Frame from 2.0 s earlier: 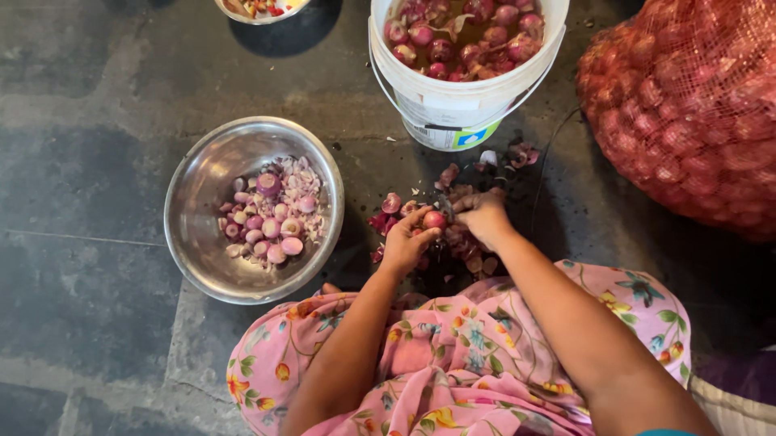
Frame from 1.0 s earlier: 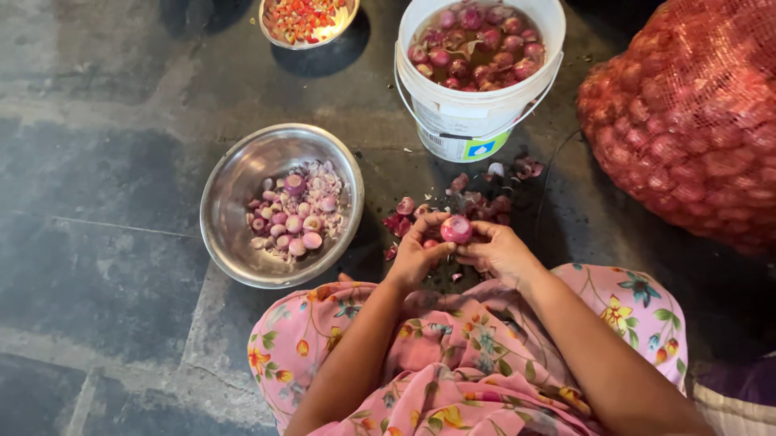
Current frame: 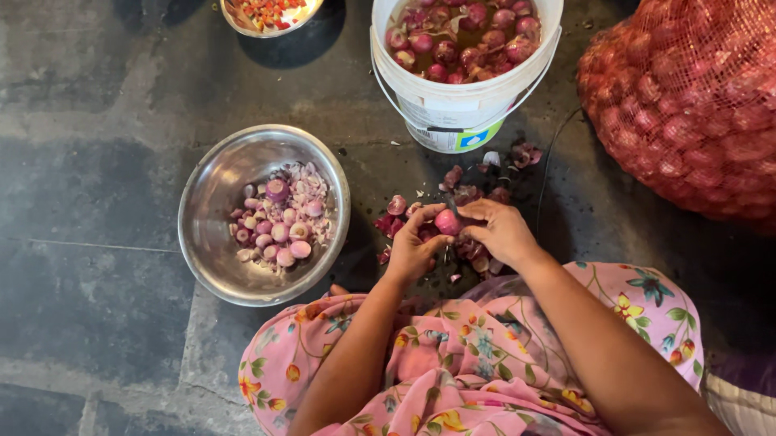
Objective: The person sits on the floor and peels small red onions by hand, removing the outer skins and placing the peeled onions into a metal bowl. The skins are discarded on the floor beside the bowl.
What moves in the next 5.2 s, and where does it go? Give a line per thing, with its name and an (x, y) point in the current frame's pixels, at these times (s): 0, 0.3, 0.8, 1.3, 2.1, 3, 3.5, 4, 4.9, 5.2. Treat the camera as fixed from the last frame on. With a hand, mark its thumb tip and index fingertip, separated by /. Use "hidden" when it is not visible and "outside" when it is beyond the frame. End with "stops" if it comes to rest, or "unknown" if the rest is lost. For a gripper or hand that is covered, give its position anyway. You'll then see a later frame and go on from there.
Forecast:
small red onion: (447, 222) (443, 220) (441, 216) (437, 219) (423, 231) (456, 243) (456, 250) (450, 253) (455, 252) (456, 256)
left hand: (452, 240)/(443, 208) (449, 236)/(441, 207) (446, 232)/(440, 204) (445, 228)/(437, 203) (422, 244)/(419, 222) (447, 253)/(439, 221) (450, 264)/(449, 233) (454, 265)/(449, 238) (449, 267)/(445, 238) (448, 267)/(445, 238)
right hand: (466, 231)/(458, 209) (458, 225)/(448, 207) (455, 224)/(445, 207) (442, 224)/(443, 201) (456, 267)/(463, 262) (456, 260)/(461, 232) (458, 272)/(455, 243) (455, 275)/(449, 251) (455, 269)/(456, 245) (454, 271)/(455, 249)

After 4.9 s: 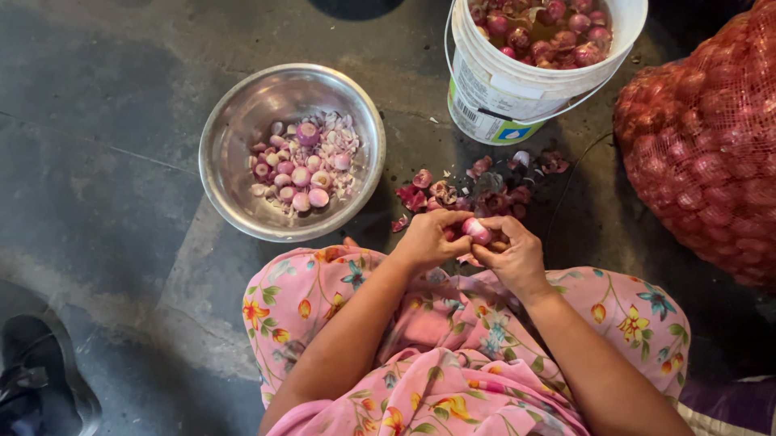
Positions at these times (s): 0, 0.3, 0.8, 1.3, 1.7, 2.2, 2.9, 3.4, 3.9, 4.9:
left hand: (470, 242)/(470, 215) (468, 242)/(470, 216) (471, 238)/(465, 216) (466, 228)/(461, 223) (461, 228)/(459, 226) (462, 225)/(461, 226) (439, 206)/(438, 206) (467, 224)/(463, 218) (461, 217)/(454, 220) (471, 228)/(469, 221)
right hand: (472, 247)/(480, 224) (470, 249)/(478, 227) (470, 245)/(478, 223) (473, 249)/(480, 226) (472, 246)/(485, 226) (476, 247)/(484, 213) (487, 244)/(493, 216) (472, 238)/(485, 212) (475, 238)/(485, 212) (478, 237)/(496, 216)

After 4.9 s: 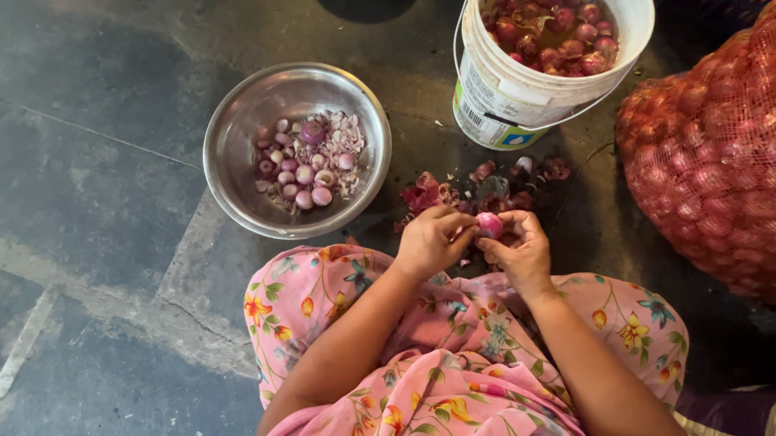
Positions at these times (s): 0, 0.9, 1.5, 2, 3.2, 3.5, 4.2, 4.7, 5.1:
small red onion: (489, 225) (486, 229) (490, 232) (481, 231) (479, 242) (483, 231) (488, 235) (489, 223) (491, 222)
left hand: (475, 230)/(473, 223) (468, 225)/(470, 228) (462, 217)/(464, 221) (449, 207)/(451, 200) (467, 239)/(473, 224) (475, 236)/(468, 221) (473, 229)/(461, 230) (458, 214)/(449, 218) (450, 204)/(441, 206)
right hand: (480, 240)/(498, 220) (479, 243)/(495, 223) (496, 245)/(487, 218) (479, 241)/(480, 222) (472, 256)/(477, 229) (475, 242)/(483, 220) (474, 248)/(481, 217) (485, 238)/(491, 213) (486, 232)/(491, 211)

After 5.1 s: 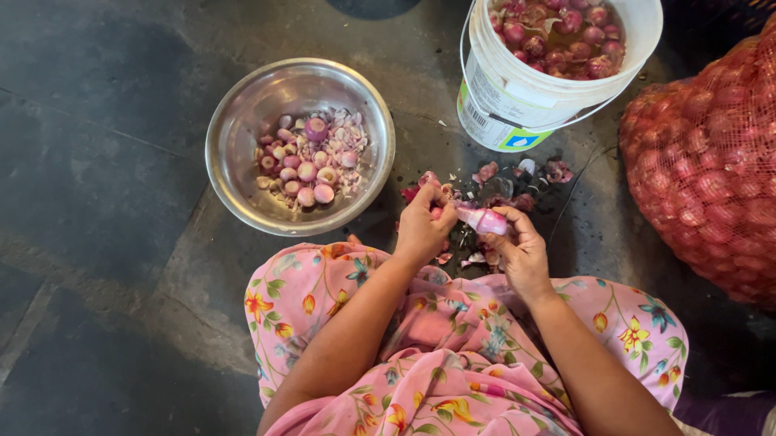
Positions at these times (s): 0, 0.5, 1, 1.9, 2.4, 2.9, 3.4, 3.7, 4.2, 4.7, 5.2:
small red onion: (492, 223) (488, 229) (427, 172) (339, 161) stops
left hand: (453, 205)/(444, 206) (456, 205)/(453, 194) (456, 197)/(443, 187) (474, 220)/(478, 197) (469, 218)/(473, 195) (466, 204)/(466, 185) (471, 204)/(473, 193) (468, 201)/(469, 189) (473, 212)/(475, 193) (473, 218)/(480, 194) (467, 214)/(475, 191)
right hand: (488, 233)/(493, 212) (490, 243)/(492, 220) (425, 188)/(427, 160) (488, 220)/(493, 203) (487, 214)/(483, 198) (475, 199)/(479, 185) (469, 241)/(477, 237) (478, 231)/(497, 207) (488, 216)/(494, 205) (486, 220)/(493, 201) (477, 214)/(482, 197)

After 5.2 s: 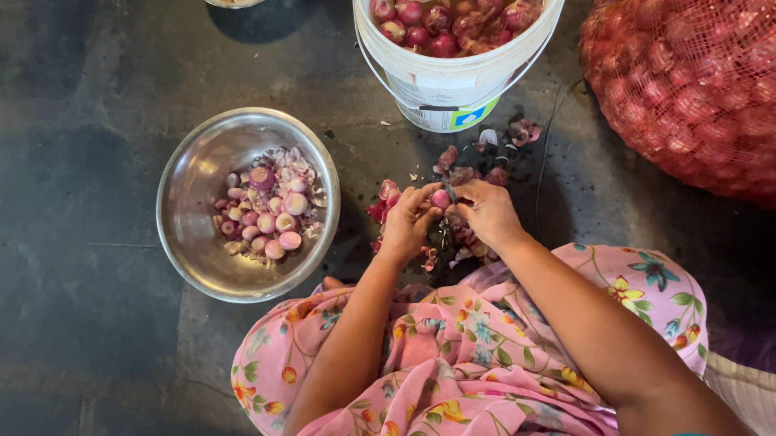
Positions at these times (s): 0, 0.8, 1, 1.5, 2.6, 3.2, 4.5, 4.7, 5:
small red onion: (441, 199) (433, 219) (424, 233) (429, 235) (452, 248) (452, 240) (454, 235) (452, 237) (443, 237)
left hand: (439, 212)/(439, 187) (439, 232)/(433, 204) (427, 242)/(424, 218) (427, 246)/(427, 221) (446, 263)/(438, 255) (451, 254)/(438, 243) (424, 237)/(415, 226) (442, 250)/(438, 217) (434, 242)/(446, 223)
right hand: (449, 210)/(447, 191) (447, 235)/(454, 230) (448, 274)/(453, 268) (464, 247)/(468, 218) (460, 258)/(450, 234) (453, 253)/(453, 234) (448, 249)/(454, 227) (446, 249)/(451, 227) (453, 251)/(456, 233)

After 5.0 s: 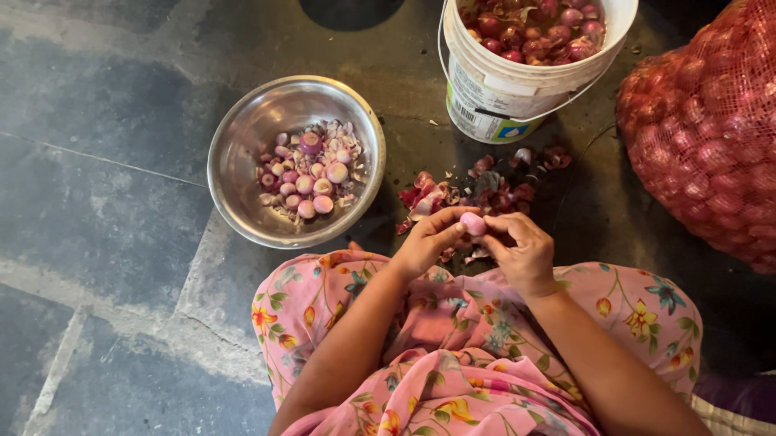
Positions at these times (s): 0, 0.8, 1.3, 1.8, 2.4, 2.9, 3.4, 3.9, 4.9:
handful of unpeeled red onions: hidden hidden hidden hidden hidden outside (557, 9) (516, 220) (482, 201)
left hand: (463, 226)/(476, 213) (295, 171)/(311, 162) (398, 168)/(395, 158) (438, 173)/(435, 166) (427, 172)/(422, 165) (427, 169)/(417, 161) (419, 173)/(417, 165) (481, 210)/(487, 216) (480, 218)/(481, 189)
right hand: (480, 236)/(489, 218) (576, 142)/(567, 136) (487, 62)/(469, 30) (501, 63)/(499, 55) (519, 79)/(522, 51) (540, 15)/outside (557, 16)/(557, 0) (512, 223)/(516, 207) (486, 222)/(499, 195)

